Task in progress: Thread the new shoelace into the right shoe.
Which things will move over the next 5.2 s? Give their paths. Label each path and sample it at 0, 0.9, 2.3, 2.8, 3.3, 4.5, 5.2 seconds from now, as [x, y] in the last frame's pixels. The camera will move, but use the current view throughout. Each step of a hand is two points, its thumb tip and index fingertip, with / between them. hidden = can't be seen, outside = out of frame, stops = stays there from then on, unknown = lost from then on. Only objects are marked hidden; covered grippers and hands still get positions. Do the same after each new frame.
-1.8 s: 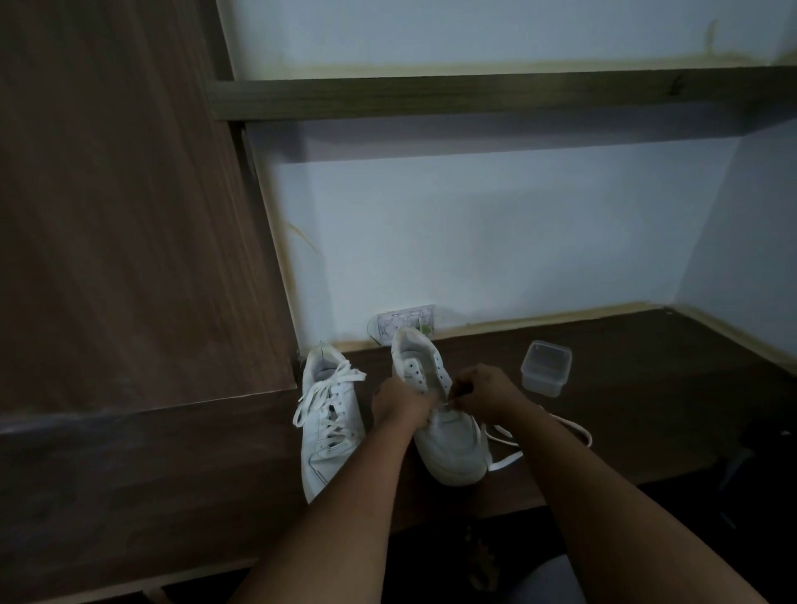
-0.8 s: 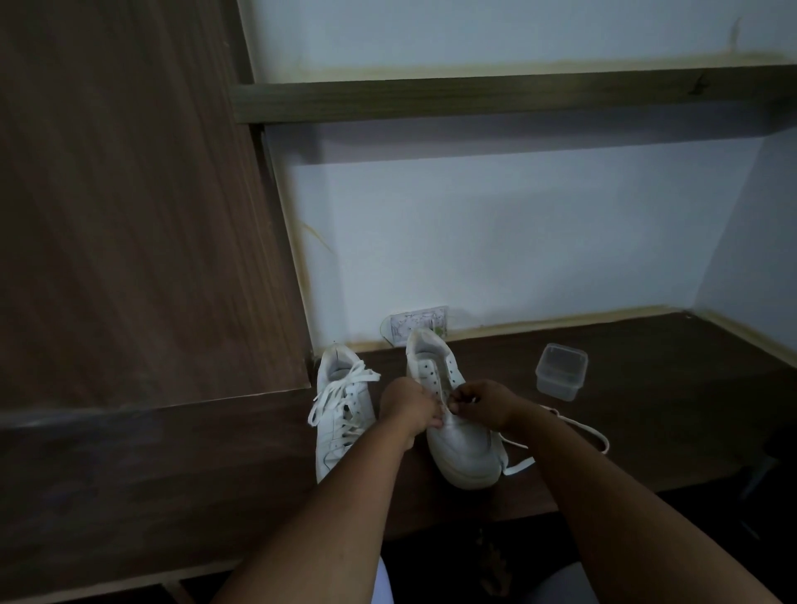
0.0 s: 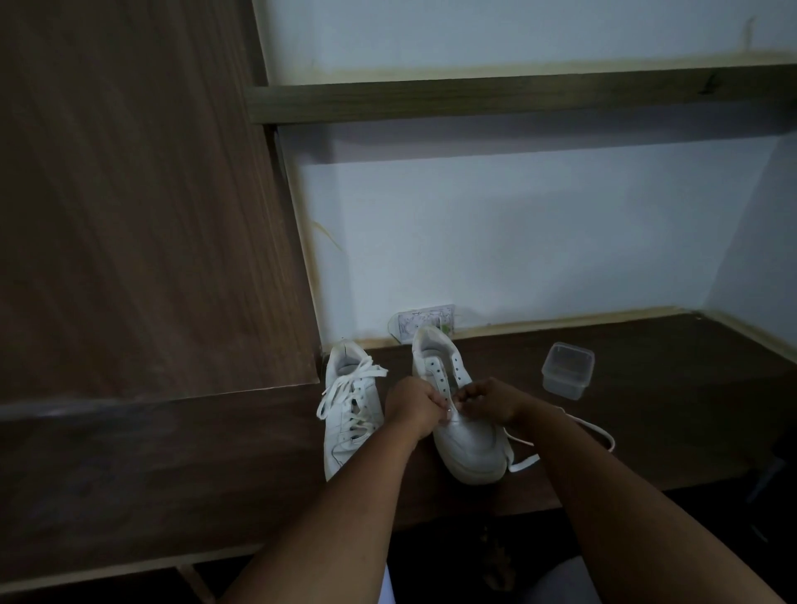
left hand: [451, 420]/[453, 413] [450, 408]/[452, 414] [442, 411]/[437, 412] [443, 406]/[436, 396] [443, 406]/[435, 398] [444, 392]/[439, 403] [443, 391]/[441, 399]
right hand: [457, 413]/[452, 410] [463, 399]/[466, 401] [467, 407]/[462, 404] [466, 411]/[458, 406] [462, 406]/[457, 403] [484, 395]/[484, 386] [465, 402]/[462, 396]

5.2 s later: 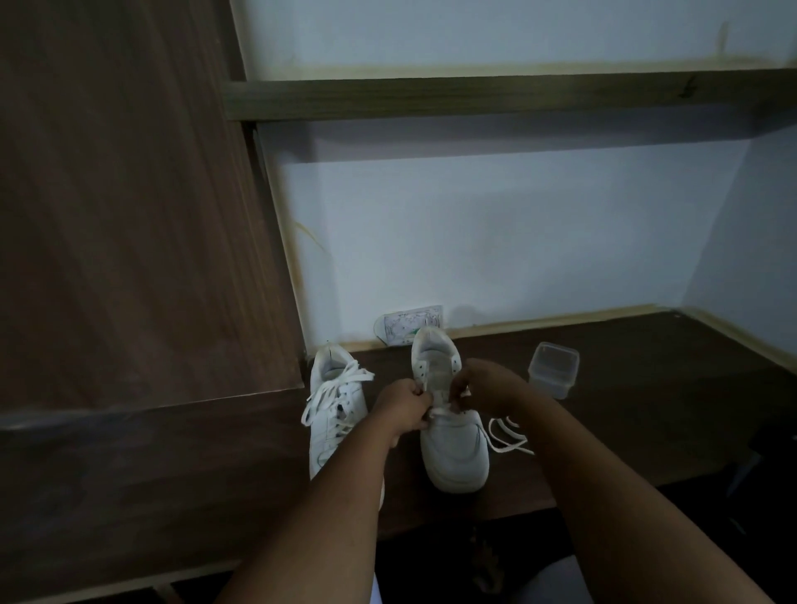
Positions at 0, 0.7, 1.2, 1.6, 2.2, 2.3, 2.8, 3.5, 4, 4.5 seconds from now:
white shoelace: [502, 436] [476, 422] [499, 423] [507, 426] [502, 430] [499, 434] [492, 438] [529, 322] [557, 205] [597, 91]
left hand: [430, 394]/[429, 402] [430, 395]/[431, 403] [438, 394]/[433, 401] [473, 323]/[476, 324] [464, 331]/[471, 336] [452, 327]/[458, 332] [458, 323]/[457, 318] outside unknown
right hand: [452, 405]/[449, 399] [439, 409]/[445, 401] [520, 295]/[514, 298] [468, 304]/[460, 325] [477, 332]/[469, 322] [499, 355]/[493, 344] [524, 442]/[541, 418] outside unknown

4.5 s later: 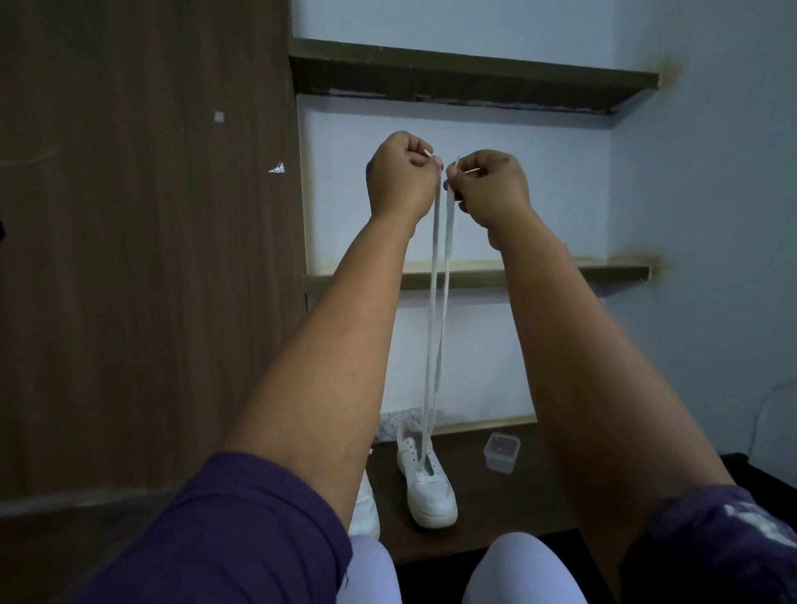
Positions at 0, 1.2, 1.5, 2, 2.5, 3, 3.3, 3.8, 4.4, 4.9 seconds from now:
white shoelace: [437, 311] [434, 541] [432, 545] [433, 548] [435, 549] [427, 535] [484, 512] [446, 430] [418, 517] [407, 496]
left hand: [429, 158]/[427, 154] [418, 468]/[408, 479] [416, 471]/[414, 481] [403, 465]/[396, 477] [414, 478]/[421, 487] [417, 479]/[413, 491] [411, 481]/[403, 487] [432, 415]/[429, 441] [442, 429]/[443, 443] [425, 433]/[427, 440]
right hand: [453, 166]/[450, 174] [429, 461]/[430, 465] [424, 464]/[427, 471] [470, 418]/[462, 423] [437, 469]/[440, 467] [435, 478]/[438, 484] [524, 431]/[521, 433] [455, 430]/[463, 441] [437, 448]/[430, 444] [440, 440]/[438, 435]

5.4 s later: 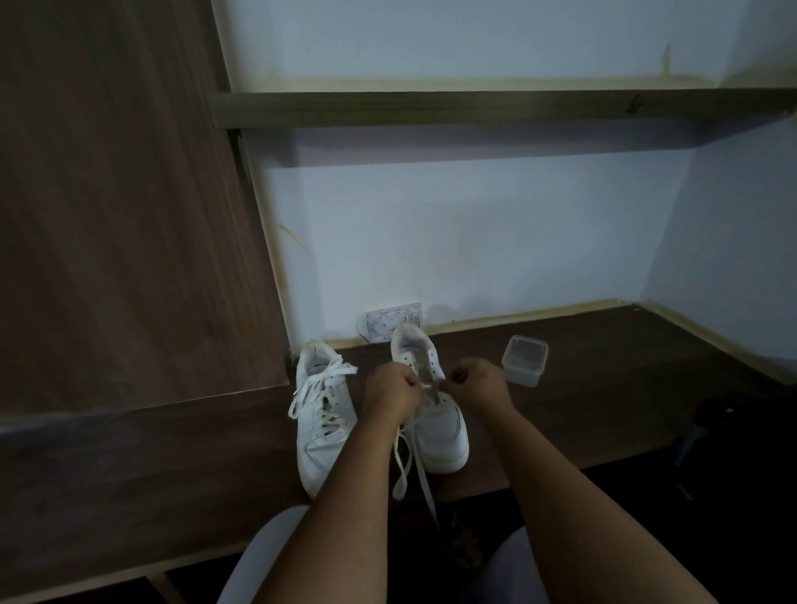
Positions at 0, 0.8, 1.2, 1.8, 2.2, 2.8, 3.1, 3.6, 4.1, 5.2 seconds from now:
white shoelace: [408, 458] [421, 472] [420, 468] [419, 476] [418, 477] [420, 460] [422, 462] [420, 463] [435, 406] [428, 401]
left hand: [416, 383]/[421, 391] [430, 391]/[432, 395] [427, 391]/[421, 394] [432, 393]/[420, 401] [434, 394]/[421, 401] [433, 398]/[432, 396] [436, 399]/[443, 403] [432, 390]/[434, 398] [418, 384]/[432, 393] [394, 403]/[399, 405]
right hand: [435, 381]/[450, 386] [450, 399]/[452, 408] [448, 402]/[449, 403] [456, 405]/[450, 402] [451, 406]/[449, 401] [448, 410]/[448, 403] [448, 407]/[448, 401] [444, 405]/[449, 408] [491, 352]/[491, 358] [469, 379]/[473, 381]

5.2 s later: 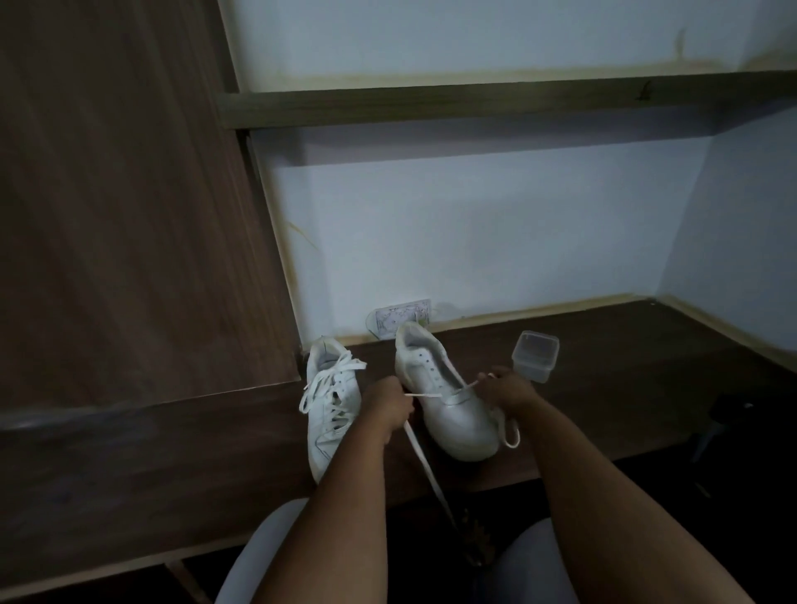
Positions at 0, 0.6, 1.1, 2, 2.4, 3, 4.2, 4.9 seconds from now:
white shoelace: [436, 396] [482, 401] [427, 425] [438, 433] stops
left hand: [403, 397]/[407, 400] [416, 384]/[397, 388] [431, 382]/[448, 356] [427, 367]/[440, 353] [427, 380]/[447, 363] [415, 360]/[433, 343] [410, 366]/[437, 354] [414, 369]/[438, 352]
right hand: [478, 374]/[481, 375] [493, 358]/[492, 386] [458, 372]/[457, 382] [452, 392]/[446, 392] [444, 391]/[448, 397] [444, 394]/[446, 397] [439, 389]/[442, 388] [434, 396]/[444, 394]

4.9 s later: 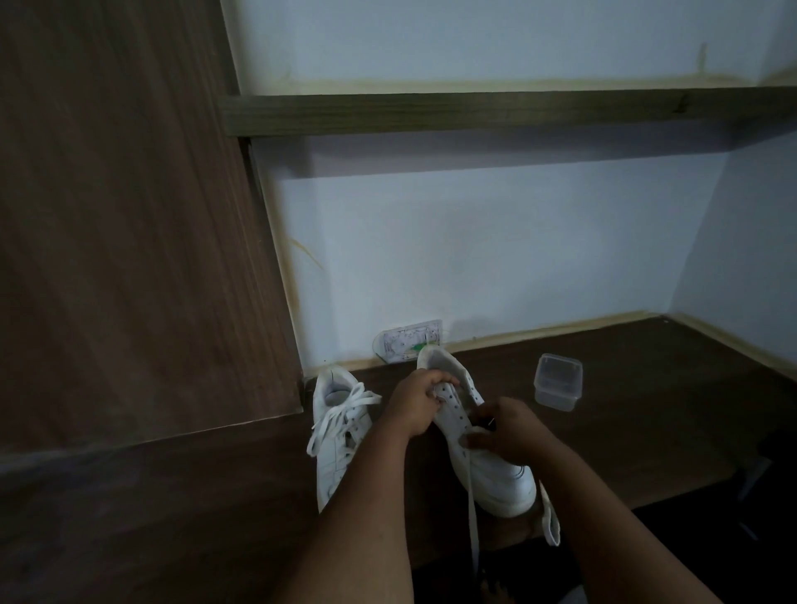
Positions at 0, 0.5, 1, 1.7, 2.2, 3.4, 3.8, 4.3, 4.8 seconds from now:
white sneaker: [468, 432] [471, 433] [476, 437] [482, 433] [480, 434] [487, 434] [492, 441] stops
white shoelace: [471, 476] [472, 474] [500, 453] [504, 431] [486, 417] [477, 426] [479, 447] [430, 445] [475, 377]
left hand: [435, 402]/[461, 383] [435, 401]/[461, 382] [467, 380]/[438, 374] [459, 394]/[440, 393] [454, 400]/[437, 397] [467, 396]/[445, 411] [483, 455]/[473, 461] [445, 395]/[447, 407] [436, 325]/[437, 316]
right hand: [461, 435]/[471, 431] [461, 425]/[470, 418] [475, 420]/[473, 423] [484, 414]/[484, 410] [556, 357]/[549, 357] [488, 383]/[492, 389] [473, 375]/[466, 372] [482, 367]/[474, 351] [482, 391]/[478, 397]

